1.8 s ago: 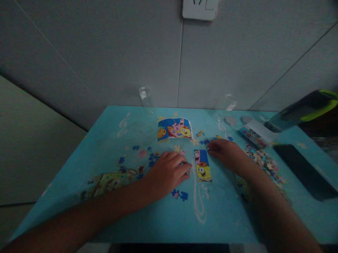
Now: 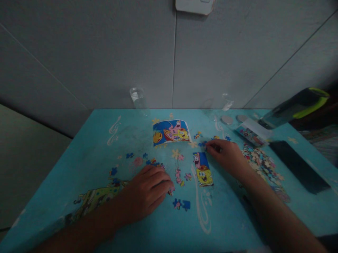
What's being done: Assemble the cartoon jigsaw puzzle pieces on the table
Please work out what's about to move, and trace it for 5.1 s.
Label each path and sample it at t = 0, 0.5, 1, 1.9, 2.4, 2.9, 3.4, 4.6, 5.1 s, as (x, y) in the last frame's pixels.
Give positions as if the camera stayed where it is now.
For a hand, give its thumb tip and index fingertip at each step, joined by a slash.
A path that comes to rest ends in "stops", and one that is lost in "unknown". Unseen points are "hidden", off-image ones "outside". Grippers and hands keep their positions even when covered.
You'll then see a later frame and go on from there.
pink jigsaw piece: (206, 148) (207, 150) (200, 165) (199, 166) (198, 165) (197, 164) hidden (182, 163) (186, 164)
right hand: (210, 147)/(206, 146) (211, 150)/(207, 149) (208, 163)/(202, 172) (206, 162)/(200, 170) (208, 157)/(201, 162) (203, 161)/(198, 166) (205, 160)/(198, 162) (186, 161)/(183, 160) (197, 154)/(193, 154)

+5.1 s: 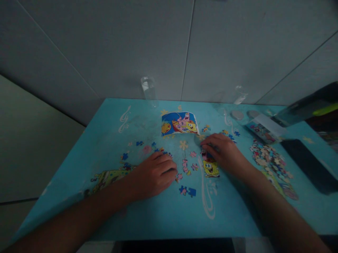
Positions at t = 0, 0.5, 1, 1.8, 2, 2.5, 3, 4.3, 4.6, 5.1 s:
left hand: (174, 177)/(177, 177) (174, 176)/(178, 176) (175, 177)/(178, 176) (175, 177)/(177, 176) (175, 181)/(178, 181) (168, 199)/(173, 196) (170, 200)/(173, 198) (169, 203)/(173, 201) (169, 203)/(173, 200) (165, 204)/(174, 201)
right hand: (205, 146)/(201, 146) (210, 143)/(202, 143) (196, 157)/(191, 150) (195, 157)/(193, 154) (197, 155)/(195, 150) (204, 148)/(199, 145) (202, 149)/(197, 147) (199, 153)/(193, 151) (198, 155)/(193, 154) (197, 156)/(193, 156)

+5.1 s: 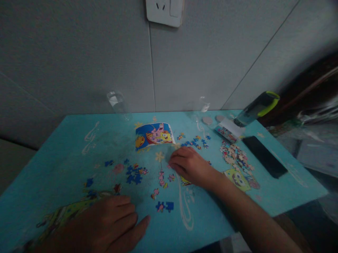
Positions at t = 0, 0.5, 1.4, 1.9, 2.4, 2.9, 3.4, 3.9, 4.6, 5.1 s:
pink and blue jigsaw piece: hidden (191, 152) (191, 152) (191, 152) (191, 153) (191, 153) (191, 153) (191, 154) (179, 165) (177, 167)
left hand: (136, 231)/(148, 223) (134, 229)/(143, 218) (139, 223)/(147, 219) (141, 224)/(149, 219) (141, 220)/(149, 217) (140, 223)/(148, 217) (141, 222)/(148, 217) (141, 221)/(148, 217) (156, 192)/(165, 182) (176, 186)/(181, 172)
right hand: (172, 166)/(169, 166) (205, 136)/(200, 134) (192, 145)/(189, 143) (193, 147)/(191, 146) (193, 154)/(191, 154) (193, 154)/(192, 153) (193, 153)/(193, 152) (193, 154)/(193, 151) (182, 163)/(184, 170) (185, 148)/(183, 149)

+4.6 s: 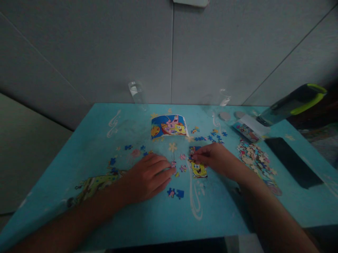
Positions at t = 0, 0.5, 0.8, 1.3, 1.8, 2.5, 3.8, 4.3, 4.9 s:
left hand: (169, 179)/(177, 171) (187, 177)/(194, 164) (187, 176)/(192, 164) (186, 175)/(193, 163) (186, 175)/(194, 163) (186, 175)/(193, 163) (185, 175)/(194, 164) (185, 176)/(193, 167) (184, 175)/(193, 167)
right hand: (195, 156)/(196, 163) (199, 142)/(196, 142) (198, 144)/(196, 148) (198, 145)/(198, 150) (197, 145)/(198, 151) (197, 146)/(196, 150) (194, 157)/(191, 145) stops

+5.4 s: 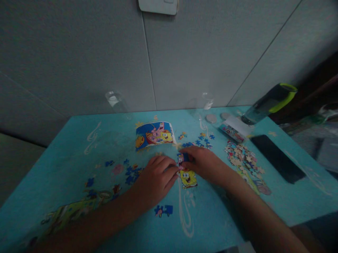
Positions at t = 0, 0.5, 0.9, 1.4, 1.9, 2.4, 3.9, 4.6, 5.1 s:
pink and blue jigsaw piece: (178, 168) (178, 169) (178, 169) (178, 170) (173, 169) (163, 155) stops
mostly blue jigsaw piece: hidden hidden hidden hidden hidden (198, 142) (177, 172) (178, 173) (176, 168)
left hand: (178, 175)/(181, 171) (177, 170)/(177, 168) (178, 170)/(176, 168) (177, 172)/(177, 168) (174, 171)/(173, 168) (164, 158)/(164, 154) (171, 185)/(179, 179) (171, 187)/(181, 180) (173, 184)/(180, 176)
right hand: (184, 164)/(180, 154) (181, 168)/(179, 153) (180, 168)/(179, 153) (181, 168)/(179, 153) (182, 168)/(179, 154) (202, 142)/(197, 141) (188, 156)/(182, 158) stops

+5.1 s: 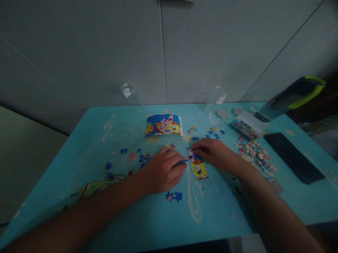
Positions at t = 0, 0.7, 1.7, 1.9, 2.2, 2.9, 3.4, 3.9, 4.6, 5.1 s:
mostly blue jigsaw piece: (185, 160) (183, 163) (179, 164) stops
left hand: (182, 174)/(189, 167) (184, 178)/(184, 169) (111, 138)/(116, 133) (113, 139)/(119, 135) (115, 141)/(121, 139) (116, 141)/(122, 139) (117, 142)/(123, 140) stops
right hand: (198, 150)/(190, 151) (197, 150)/(192, 150) (190, 148)/(188, 145) (190, 147)/(188, 145) (189, 147)/(188, 145) (190, 148)/(187, 147) (189, 148)/(187, 147) (186, 152)/(179, 150) (181, 156)/(175, 151) (186, 151)/(182, 150)

